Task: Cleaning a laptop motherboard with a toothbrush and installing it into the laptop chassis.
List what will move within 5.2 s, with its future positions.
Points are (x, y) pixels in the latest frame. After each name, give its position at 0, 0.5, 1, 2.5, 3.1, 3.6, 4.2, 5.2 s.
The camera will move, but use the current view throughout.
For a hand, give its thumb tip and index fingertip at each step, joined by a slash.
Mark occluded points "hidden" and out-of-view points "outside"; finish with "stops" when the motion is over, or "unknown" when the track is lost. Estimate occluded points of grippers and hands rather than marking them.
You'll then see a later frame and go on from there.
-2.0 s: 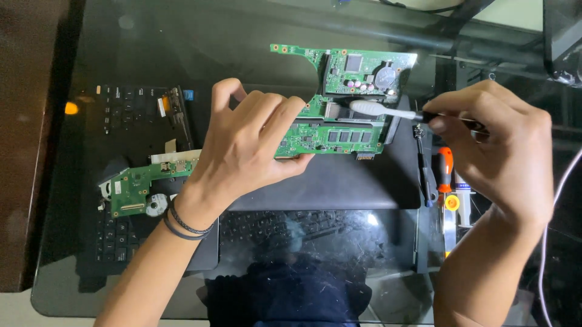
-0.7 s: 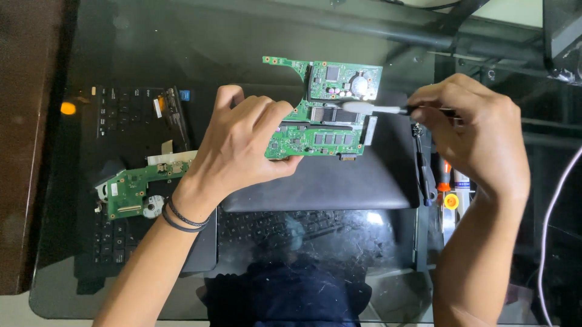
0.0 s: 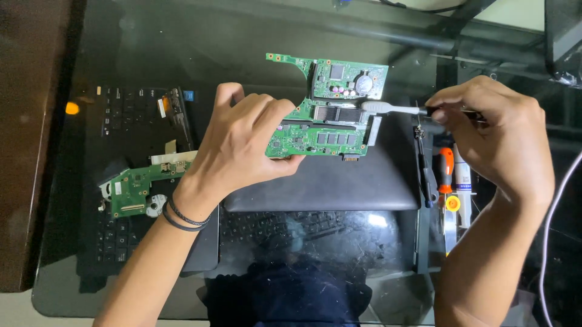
large green ASUS motherboard: (312, 115) (315, 114) (316, 115) (308, 111) (317, 114) (317, 115) (315, 114) (328, 115)
white and black toothbrush: (426, 112) (413, 111) (398, 108) (412, 118) (341, 135) (385, 136) (352, 135) (483, 130)
left hand: (300, 147)/(287, 114) (303, 147)/(289, 113) (308, 151)/(293, 115) (304, 152)/(285, 107) (313, 151)/(300, 88) (314, 154)/(299, 90) (314, 154)/(296, 90) (301, 155)/(300, 118)
right hand: (438, 109)/(433, 107) (428, 110)/(425, 106) (419, 98)/(412, 105) (430, 109)/(428, 109) (352, 128)/(355, 129) (405, 125)/(402, 130) (374, 123)/(366, 128) (450, 135)/(474, 100)

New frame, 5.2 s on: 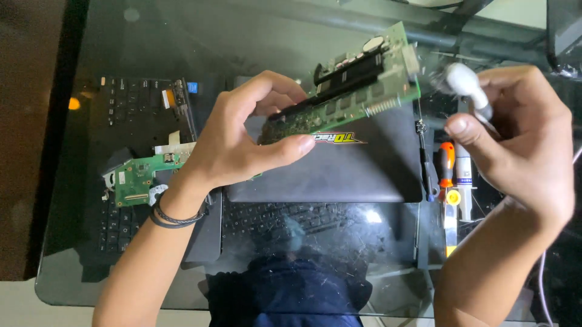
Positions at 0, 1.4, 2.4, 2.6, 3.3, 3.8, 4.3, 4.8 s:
large green ASUS motherboard: (332, 102) (335, 116) (337, 123) (337, 118) (331, 113) (334, 114) (333, 116) (328, 109)
white and black toothbrush: (485, 118) (405, 71) (370, 86) (353, 105) (387, 83) (417, 77) (443, 70) (434, 79)
left hand: (305, 140)/(304, 105) (301, 106)/(351, 122) (303, 111)/(340, 101) (295, 111)/(317, 90) (290, 102)/(336, 102) (291, 107)/(333, 95) (291, 105)/(337, 92) (284, 99)/(331, 85)
right hand: (452, 123)/(476, 90) (431, 69)/(414, 63) (413, 80)/(376, 79) (388, 92)/(359, 96) (409, 81)/(393, 72) (441, 70)/(425, 65) (468, 68)/(452, 60) (461, 78)/(442, 69)

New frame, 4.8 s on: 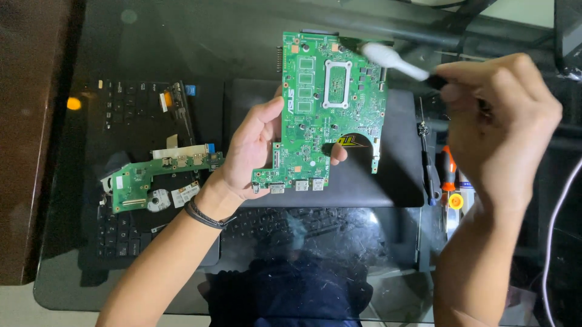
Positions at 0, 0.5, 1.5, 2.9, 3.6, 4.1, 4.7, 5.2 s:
large green ASUS motherboard: (325, 111) (319, 108) (304, 98) (316, 106) (315, 105) (303, 100) (297, 99) (305, 104)
white and black toothbrush: (434, 81) (343, 145) (370, 168) (340, 154) (373, 158) (373, 162) (367, 169) (359, 176)
left hand: (279, 101)/(328, 86) (276, 95)/(323, 96) (260, 84)/(314, 82) (274, 94)/(332, 103) (274, 92)/(330, 102) (262, 88)/(313, 92) (261, 86)/(308, 90) (273, 91)/(319, 92)
right hand: (462, 79)/(442, 71) (363, 139)/(346, 133) (396, 159)/(382, 161) (369, 134)/(348, 145) (397, 143)/(382, 148) (402, 151)/(383, 154) (390, 170)/(384, 160) (385, 176)/(374, 168)

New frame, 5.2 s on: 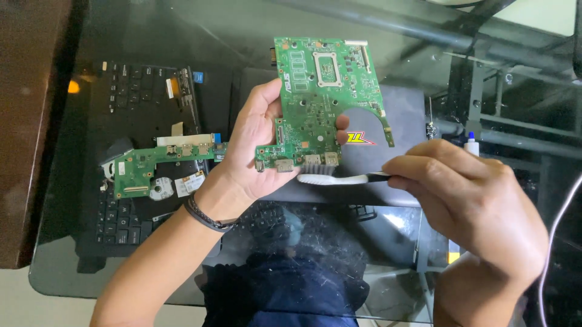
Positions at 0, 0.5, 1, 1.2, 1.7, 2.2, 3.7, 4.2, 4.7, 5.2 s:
large green ASUS motherboard: (322, 100) (317, 98) (316, 97) (317, 98) (323, 107) (314, 100) (330, 107) (344, 111) (337, 96) (334, 95)
white and black toothbrush: (375, 177) (398, 171) (410, 180) (394, 179) (385, 172) (392, 180) (398, 159) (438, 120) (450, 135) (474, 108)
left hand: (290, 85)/(337, 88) (288, 82)/(333, 84) (286, 82)/(331, 84) (285, 86)/(330, 86) (298, 93)/(336, 92) (285, 89)/(329, 91) (300, 87)/(353, 99) (308, 87)/(358, 114) (293, 77)/(353, 87) (289, 76)/(346, 90)
right hand: (401, 178)/(390, 169) (423, 172)/(412, 161) (436, 184)/(424, 171) (422, 179)/(412, 172) (406, 171)/(395, 167) (418, 181)/(407, 172) (416, 158)/(406, 154) (462, 120)/(447, 117) (462, 131)/(457, 128) (493, 105)/(480, 108)

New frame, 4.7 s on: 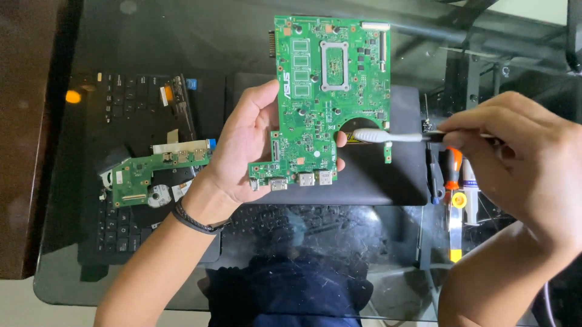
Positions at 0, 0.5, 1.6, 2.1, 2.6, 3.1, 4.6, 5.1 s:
large green ASUS motherboard: (323, 100) (319, 99) (270, 92) (346, 132) (329, 168) (339, 171) hidden hidden
white and black toothbrush: (429, 137) (453, 109) (297, 234) stops
left hand: (277, 83)/(338, 89) (273, 82)/(332, 93) (291, 134)/(270, 58) (338, 191)/(358, 109) (274, 168)/(381, 150) (306, 166)/(376, 162) unknown
right hand: (451, 129)/(446, 126) (481, 102)/(468, 105) (362, 233)/(332, 223) (338, 228)/(323, 218) (336, 231)/(323, 228) (337, 234)/(324, 247) (330, 217)/(314, 191) (332, 215)/(316, 189)

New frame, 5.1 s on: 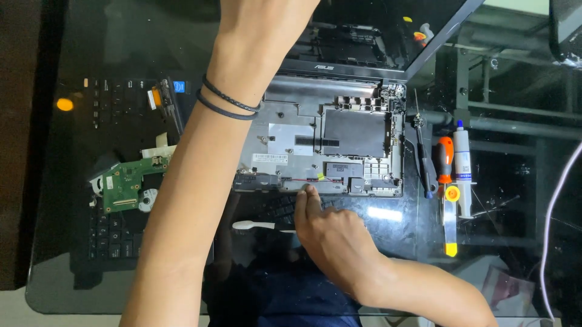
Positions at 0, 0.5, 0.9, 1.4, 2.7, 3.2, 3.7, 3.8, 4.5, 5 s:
large green ASUS motherboard: hidden (326, 29) (286, 68) (292, 95) (293, 121) (292, 138) (290, 145) (290, 147) (288, 151) (290, 152)
white and black toothbrush: (277, 227) (336, 224) (378, 121) (373, 111) (343, 99) (338, 112) (344, 119) (344, 120) (351, 132) (371, 153)
dark gray ASUS laptop chassis with lid: (316, 131) (308, 133) (316, 128) (313, 132) (307, 131) (309, 136) (305, 145) stops
right hand: (324, 214)/(306, 188) (373, 222)/(343, 210) (368, 142)/(357, 154) (364, 123)/(357, 143) (341, 129)/(342, 111) (343, 137)/(354, 145) (350, 136)/(363, 159) (352, 137)/(368, 156) (342, 139)/(355, 123) (293, 188)/(304, 111)

